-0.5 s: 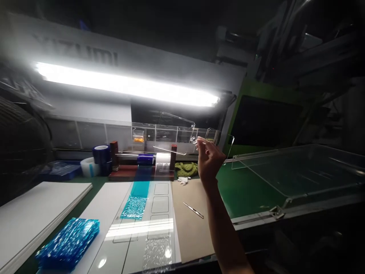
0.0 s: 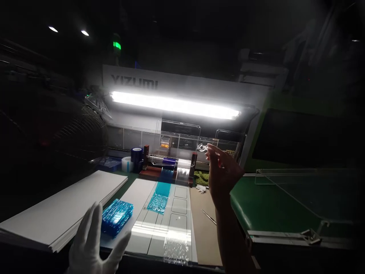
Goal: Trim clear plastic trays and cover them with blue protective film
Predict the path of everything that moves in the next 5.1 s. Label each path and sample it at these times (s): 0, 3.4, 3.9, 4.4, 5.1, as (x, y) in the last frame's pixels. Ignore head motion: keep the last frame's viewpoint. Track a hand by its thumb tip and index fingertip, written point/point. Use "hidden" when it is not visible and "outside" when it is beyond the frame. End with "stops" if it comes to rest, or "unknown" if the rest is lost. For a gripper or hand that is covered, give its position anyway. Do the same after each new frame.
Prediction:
clear plastic tray: (179, 142) (104, 222) hidden outside outside
clear plastic tray: (227, 148) (258, 254) (267, 198) (190, 244) (175, 251)
clear curly plastic sprue: (202, 148) (196, 200) (172, 171) (152, 239) (144, 247)
right hand: (210, 150)/(208, 146) (217, 239)/(210, 248) unknown

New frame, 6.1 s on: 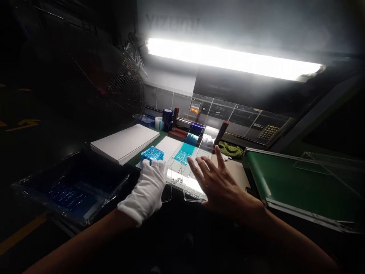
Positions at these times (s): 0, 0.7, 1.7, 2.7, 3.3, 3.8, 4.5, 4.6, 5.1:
clear plastic tray: (162, 183) (176, 198) (180, 179) (188, 182) (187, 223) (173, 259) (165, 234) (159, 227) (168, 214)
clear plastic tray: (195, 183) (214, 201) (222, 187) stops
clear curly plastic sprue: (178, 181) (191, 201) hidden (211, 178) (211, 178) hidden hidden hidden hidden
slim metal utility knife: (227, 181) (227, 181) (227, 181) (226, 172) (198, 228) (188, 268) (215, 248) (215, 235) (233, 199)
left hand: (160, 198)/(165, 160) (174, 206)/(184, 172) (195, 178)/(180, 165) (205, 178)/(191, 167) (197, 234)/(196, 185) outside/(187, 208) (170, 250)/(164, 196) (170, 241)/(158, 195) (160, 199)/(186, 211)
right hand: (203, 198)/(191, 157) (221, 215)/(215, 171) (219, 193)/(231, 178) (226, 168)/(224, 169) (204, 241)/(200, 216) outside/(187, 263) (204, 231)/(208, 231) (214, 210)/(212, 210) (235, 187)/(240, 184)

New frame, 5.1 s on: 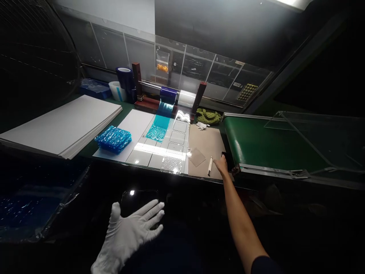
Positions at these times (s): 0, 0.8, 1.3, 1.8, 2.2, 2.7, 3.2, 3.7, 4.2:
clear plastic tray: (139, 207) (170, 184) (176, 151) stops
clear plastic tray: (197, 158) (197, 158) (197, 158) (197, 158) (197, 158) (196, 152) (167, 187) (154, 210) (146, 213)
clear curly plastic sprue: hidden hidden hidden hidden hidden hidden (178, 181) (166, 196) (157, 197)
left hand: (117, 203)/(157, 202) (146, 171)/(174, 175) (151, 174)/(164, 178) (148, 169)/(162, 173) (149, 168)/(162, 170) (163, 172)/(161, 163) (168, 193)/(152, 166) (159, 223)/(158, 188) (146, 227)/(135, 195)
right hand: (211, 158)/(217, 153) (164, 198)/(165, 162) (175, 153)/(177, 138) (173, 153)/(175, 138) (188, 144)/(189, 139) (193, 147)/(191, 149) (188, 161)/(182, 163) (162, 193)/(160, 200) (150, 189)/(147, 204)

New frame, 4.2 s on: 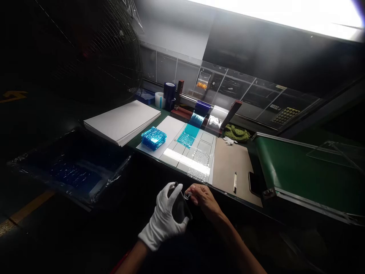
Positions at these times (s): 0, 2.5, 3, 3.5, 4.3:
clear plastic tray: (180, 205) hidden (192, 184) (195, 202) (190, 211)
slim metal utility knife: (235, 182) (233, 177) (200, 187) (193, 206) (191, 215)
right hand: (193, 183)/(188, 195) (238, 167)/(240, 168) (222, 175)/(213, 178) (206, 246)/(215, 211) (195, 253)/(211, 223)

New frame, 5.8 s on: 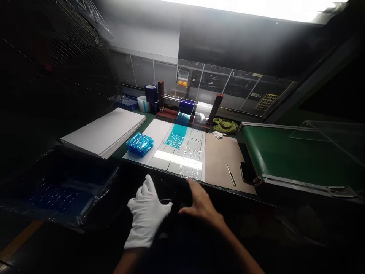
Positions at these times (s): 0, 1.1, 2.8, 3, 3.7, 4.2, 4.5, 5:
clear plastic tray: (178, 196) (194, 145) stops
blue protective film strip: (178, 134) (178, 134) (177, 133) (177, 133) (174, 139) (169, 149) (171, 150) (173, 144)
left hand: (168, 200)/(146, 176) (173, 170)/(160, 159) (172, 129)/(171, 131) (170, 134)/(169, 135) (167, 150)/(162, 152) (156, 167)/(150, 172) (155, 167)/(156, 170) (154, 178)/(149, 181)
right hand: (183, 206)/(190, 175) (200, 149)/(203, 134) (199, 149)/(200, 145) (198, 146)/(198, 143) (173, 156)/(172, 162) (167, 178)/(168, 184) (179, 181)/(180, 185) (230, 169)/(230, 168)

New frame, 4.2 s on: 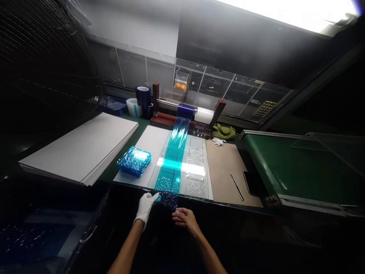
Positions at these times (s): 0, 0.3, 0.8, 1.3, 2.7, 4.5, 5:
slim metal utility knife: (237, 187) (237, 187) (234, 182) (202, 179) (215, 193) (219, 211) (219, 201)
blue protective film strip: (172, 167) (172, 165) (173, 158) stops
crinkled clear film piece: (195, 188) (195, 188) (195, 188) (195, 188) (195, 188) (170, 163) (171, 164)
left hand: (159, 192)/(152, 200) (156, 189)/(157, 193) (157, 208)/(151, 210) (182, 185)/(184, 180) (187, 201)/(184, 181) (176, 154)/(171, 153) (175, 151)/(171, 147)
right hand: (176, 209)/(175, 212) (190, 210)/(189, 211) (237, 183)/(236, 181) (206, 175)/(201, 176) (220, 190)/(218, 190) (221, 206)/(221, 209) (220, 194)/(218, 196)

